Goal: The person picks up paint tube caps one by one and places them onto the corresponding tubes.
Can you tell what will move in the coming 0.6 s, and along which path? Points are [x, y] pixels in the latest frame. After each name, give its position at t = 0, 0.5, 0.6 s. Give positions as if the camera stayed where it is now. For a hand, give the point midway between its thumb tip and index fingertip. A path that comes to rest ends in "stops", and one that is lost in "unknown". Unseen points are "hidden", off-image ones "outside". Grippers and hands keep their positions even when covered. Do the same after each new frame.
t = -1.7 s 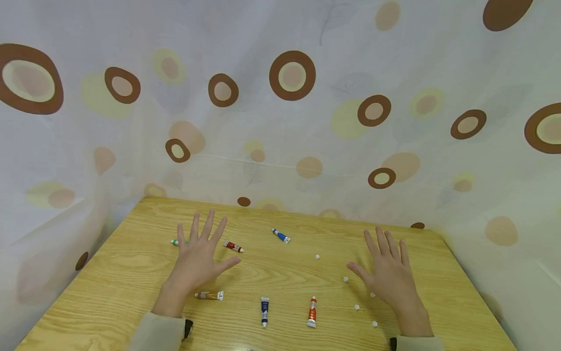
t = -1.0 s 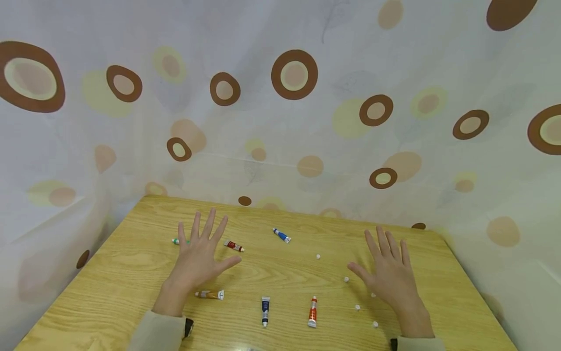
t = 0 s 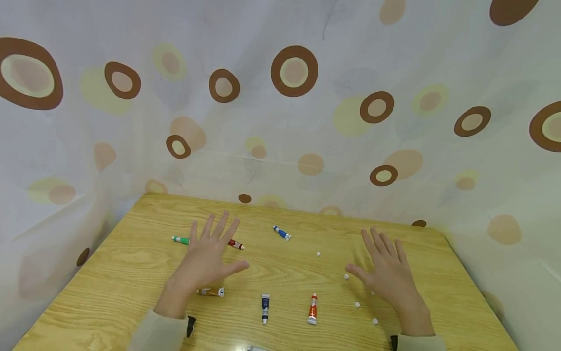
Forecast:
left hand: [253, 238] [271, 259] [273, 263]

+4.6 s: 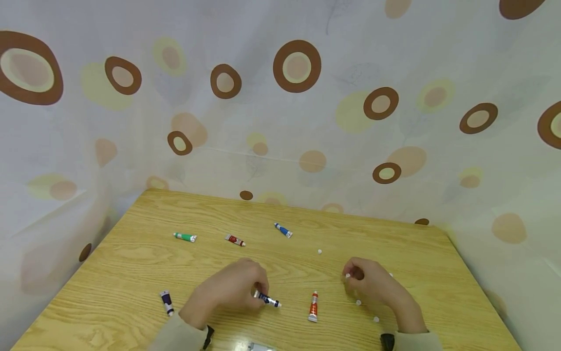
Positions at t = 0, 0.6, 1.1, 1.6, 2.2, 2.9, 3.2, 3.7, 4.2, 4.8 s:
dark navy paint tube: [267, 299] [265, 281] [263, 270] [262, 264] [264, 266] [271, 271] [274, 273] [278, 273] stops
small white tube cap: [348, 276] [345, 270] [344, 262] [344, 256] [338, 255] [316, 266] [305, 271] [296, 274] stops
left hand: [271, 296] [268, 279] [266, 269] [266, 264] [267, 265] [274, 269] [277, 270] stops
right hand: [349, 275] [346, 269] [344, 260] [343, 253] [340, 253] [319, 264] [309, 270] [301, 272] stops

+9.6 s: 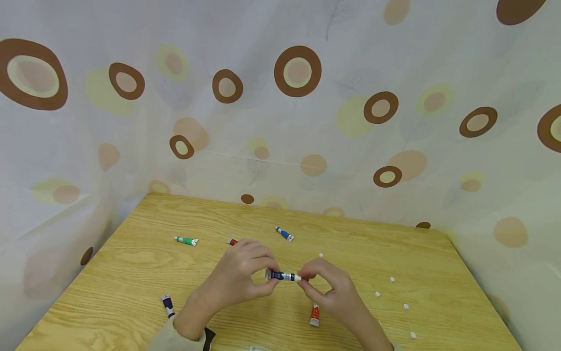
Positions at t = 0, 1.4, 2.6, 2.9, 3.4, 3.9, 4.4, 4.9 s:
dark navy paint tube: [280, 276] [282, 276] [282, 276] [282, 276] [282, 275] [277, 267] [270, 257] [271, 250]
small white tube cap: [298, 278] [299, 278] [299, 278] [300, 279] [299, 276] [292, 269] [284, 258] [284, 252]
left hand: [284, 271] [285, 273] [285, 271] [286, 271] [286, 271] [280, 263] [274, 254] [275, 248]
right hand: [304, 276] [303, 275] [304, 275] [305, 276] [304, 274] [316, 268] [329, 264] [346, 268]

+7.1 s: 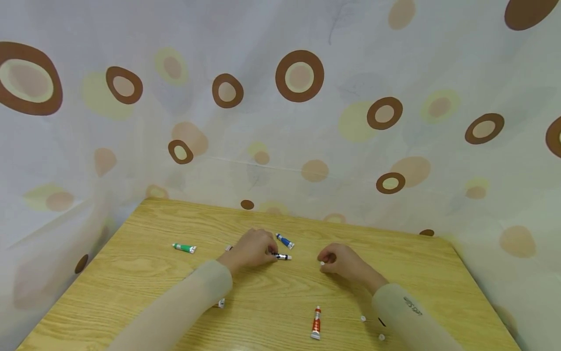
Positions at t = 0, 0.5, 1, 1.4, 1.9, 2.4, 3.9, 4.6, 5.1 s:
bright blue paint tube: [285, 241] [285, 241] [285, 241] [285, 241] [285, 241] [287, 242] [287, 241] [285, 229] [283, 225]
small white tube cap: [322, 263] [322, 262] [323, 263] [323, 262] [323, 261] [326, 254] [328, 241] stops
left hand: [284, 254] [284, 254] [285, 252] [285, 255] [286, 253] [293, 243] [295, 240] [294, 230] [295, 225]
right hand: [324, 261] [324, 262] [325, 262] [325, 261] [326, 260] [329, 253] [329, 240] stops

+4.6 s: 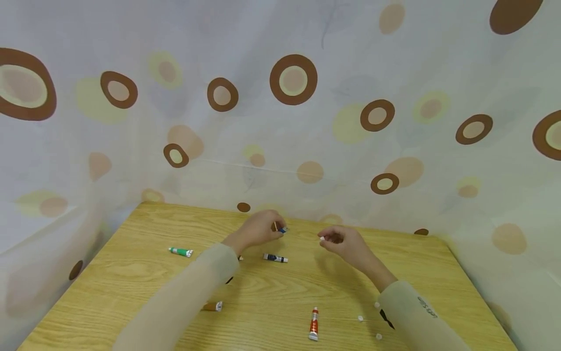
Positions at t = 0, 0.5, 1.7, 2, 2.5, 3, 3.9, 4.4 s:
bright blue paint tube: [281, 230] [279, 227] [284, 244] [288, 252] [290, 258] [289, 266] [290, 267] [289, 270]
small white tube cap: [322, 239] [324, 239] [312, 250] [309, 255] [305, 263] [304, 267] stops
left hand: [290, 232] [291, 227] [290, 243] [292, 250] [294, 256] [297, 263] [299, 267] [298, 269]
right hand: [324, 238] [326, 239] [314, 248] [312, 252] [308, 260] [308, 264] [308, 266] [308, 270]

